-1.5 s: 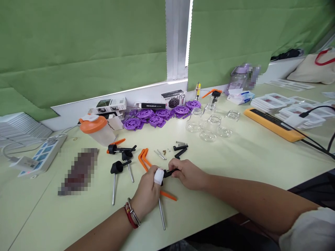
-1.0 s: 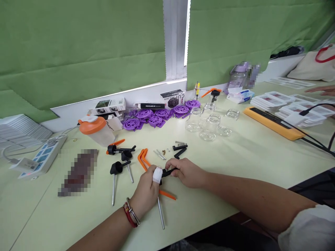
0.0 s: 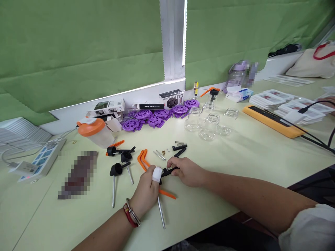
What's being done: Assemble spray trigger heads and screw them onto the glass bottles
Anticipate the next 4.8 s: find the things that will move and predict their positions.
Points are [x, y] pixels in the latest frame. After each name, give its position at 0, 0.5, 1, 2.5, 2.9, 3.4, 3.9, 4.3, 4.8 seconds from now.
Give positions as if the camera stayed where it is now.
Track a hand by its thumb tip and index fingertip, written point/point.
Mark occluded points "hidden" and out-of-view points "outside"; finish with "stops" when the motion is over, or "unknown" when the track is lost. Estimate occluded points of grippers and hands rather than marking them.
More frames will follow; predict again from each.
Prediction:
black spray head body with metal tube: [158, 181] [156, 177] [148, 176] [148, 179] [151, 182] hidden hidden hidden hidden
orange trigger lever: [166, 193] [165, 192] [157, 197] [153, 202] [157, 202] [155, 200] [153, 198] stops
black plastic nozzle piston: [170, 171] [169, 169] [171, 170] [172, 168] [178, 168] [180, 164] [182, 161] stops
small metal coil spring: hidden hidden hidden hidden hidden [171, 169] [172, 167] [169, 161] [173, 143]
left hand: [160, 170]/[161, 178] [160, 166]/[160, 175] [159, 176]/[155, 175] [156, 179]/[151, 179] [155, 180]/[152, 177] [159, 173]/[164, 176] [164, 169]/[167, 176] [159, 164]/[162, 171] [167, 144]/[168, 148]
right hand: [174, 172]/[168, 169] [174, 170]/[168, 167] [174, 173]/[172, 172] [166, 160]/[171, 163] [181, 173]/[181, 171] [186, 164]/[182, 164] [188, 160]/[184, 159] [185, 157]/[179, 155] [179, 142]/[175, 142]

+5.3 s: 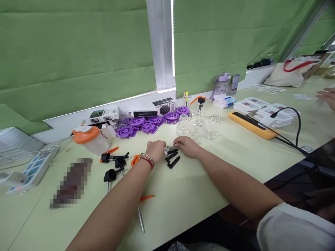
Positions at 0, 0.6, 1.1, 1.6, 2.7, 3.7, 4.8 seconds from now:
left hand: [165, 152]/[166, 150] [164, 153]/[165, 153] [165, 153]/[166, 153] [166, 153]/[166, 152] [161, 147]/[164, 149] [162, 146]/[163, 149] [154, 141]/[155, 140]

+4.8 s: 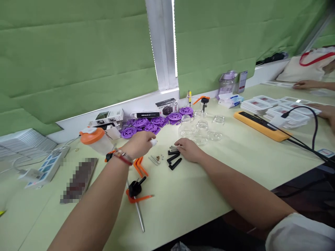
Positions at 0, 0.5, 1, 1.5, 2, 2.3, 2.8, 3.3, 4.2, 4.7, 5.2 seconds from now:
black spray head body with metal tube: [135, 188] [136, 191] [138, 192] [144, 202] [133, 187] [133, 182] [157, 152] [151, 161] [88, 179] [95, 177] [95, 178]
orange trigger lever: [139, 199] [144, 203] [133, 221] [147, 195] [128, 204] [132, 205] [135, 163] [138, 161] [123, 174] stops
black plastic nozzle piston: [123, 158] [123, 158] [123, 158] [123, 158] [123, 158] [123, 158] [123, 158] [123, 158] [123, 158] [123, 158] [125, 167]
thin metal pin: hidden hidden [149, 191] [148, 189] [151, 165] [147, 166] hidden hidden hidden hidden hidden
left hand: [155, 142]/[156, 141] [139, 194]/[138, 190] [139, 197]/[141, 192] [141, 209]/[152, 197] [138, 193]/[139, 182] [136, 190]/[137, 177] [130, 171]/[133, 166] [131, 167]/[134, 164] [98, 176]/[95, 183] [99, 177]/[99, 180] [114, 156]/[112, 154]
right hand: [178, 147]/[174, 146] [149, 182]/[146, 185] [150, 193]/[154, 197] [142, 184]/[149, 186] [157, 171]/[153, 172] [147, 179]/[144, 176] [165, 155]/[165, 154] [160, 164]/[160, 165] [149, 174]/[149, 173] [151, 178]/[149, 178] [154, 175]/[151, 174]

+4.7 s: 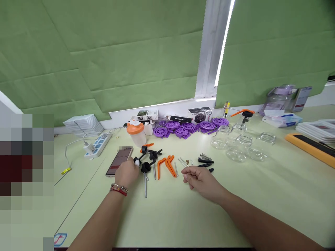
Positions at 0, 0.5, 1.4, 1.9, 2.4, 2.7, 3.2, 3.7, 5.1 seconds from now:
black spray head with orange trigger: [144, 149] [147, 147] [172, 160] [169, 164] [173, 167] [169, 165] [166, 167] [166, 170] [177, 170]
black plastic nozzle piston: [155, 153] [159, 162] [167, 183] [172, 180] [180, 192] [185, 184] [181, 167] [184, 172] [186, 169]
left hand: [136, 162]/[135, 164] [148, 148]/[145, 146] [178, 166]/[174, 152] [178, 169]/[172, 157] [177, 168]/[178, 157] [174, 165]/[174, 161] [167, 160]/[164, 149] [173, 177]/[167, 160] [183, 172]/[180, 169]
right hand: [184, 176]/[181, 176] [186, 174]/[183, 173] [192, 151]/[193, 158] [191, 163]/[182, 167] [188, 165]/[184, 173] [191, 160]/[185, 170] [188, 164]/[188, 176] [191, 171]/[184, 176] [194, 174]/[186, 167]

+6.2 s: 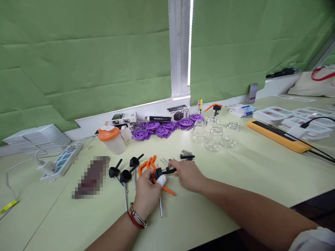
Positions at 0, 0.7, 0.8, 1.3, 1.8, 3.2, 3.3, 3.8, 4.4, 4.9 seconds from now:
left hand: [166, 175]/[162, 173] [167, 178]/[163, 176] [167, 180]/[164, 177] [167, 181]/[163, 180] [168, 182]/[163, 181] [167, 179]/[162, 178] [167, 179]/[163, 178] [167, 179]/[163, 178] [166, 179]/[163, 178] [163, 179]/[159, 178]
right hand: [178, 174]/[171, 168] [179, 180]/[171, 170] [179, 181]/[171, 173] [182, 183]/[172, 174] [182, 183]/[172, 172] [179, 180]/[173, 173] [179, 180]/[173, 171] [179, 180]/[173, 173] [179, 179]/[173, 171] [178, 179]/[175, 175]

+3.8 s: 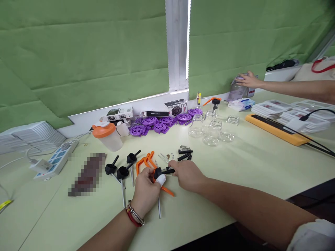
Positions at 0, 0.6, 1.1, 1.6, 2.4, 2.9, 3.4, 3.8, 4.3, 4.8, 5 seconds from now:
black spray head with orange trigger: [158, 173] [158, 173] [154, 172] [158, 177] [149, 173] stops
black plastic nozzle piston: [170, 171] [170, 171] [170, 171] [182, 157] [184, 174] [185, 173] [187, 169] [188, 167] [188, 165] stops
small metal coil spring: hidden hidden hidden hidden hidden hidden [177, 175] [177, 175] [173, 171] [180, 144] [180, 144]
left hand: [165, 175]/[160, 174] [164, 175]/[160, 174] [161, 175]/[156, 174] [161, 178]/[154, 178] [174, 180]/[174, 182] [175, 180]/[176, 181] [170, 179]/[172, 183] [169, 179]/[171, 182] [170, 176]/[171, 178] [182, 182]/[184, 171] [188, 183]/[189, 176]
right hand: [177, 175]/[171, 168] [177, 175]/[171, 166] [176, 175]/[172, 171] [185, 158]/[182, 158] [185, 178]/[183, 176] [187, 178]/[186, 176] [189, 174]/[187, 171] [189, 172]/[187, 168] [175, 175]/[173, 171] [181, 146]/[177, 144] [180, 146]/[178, 145]

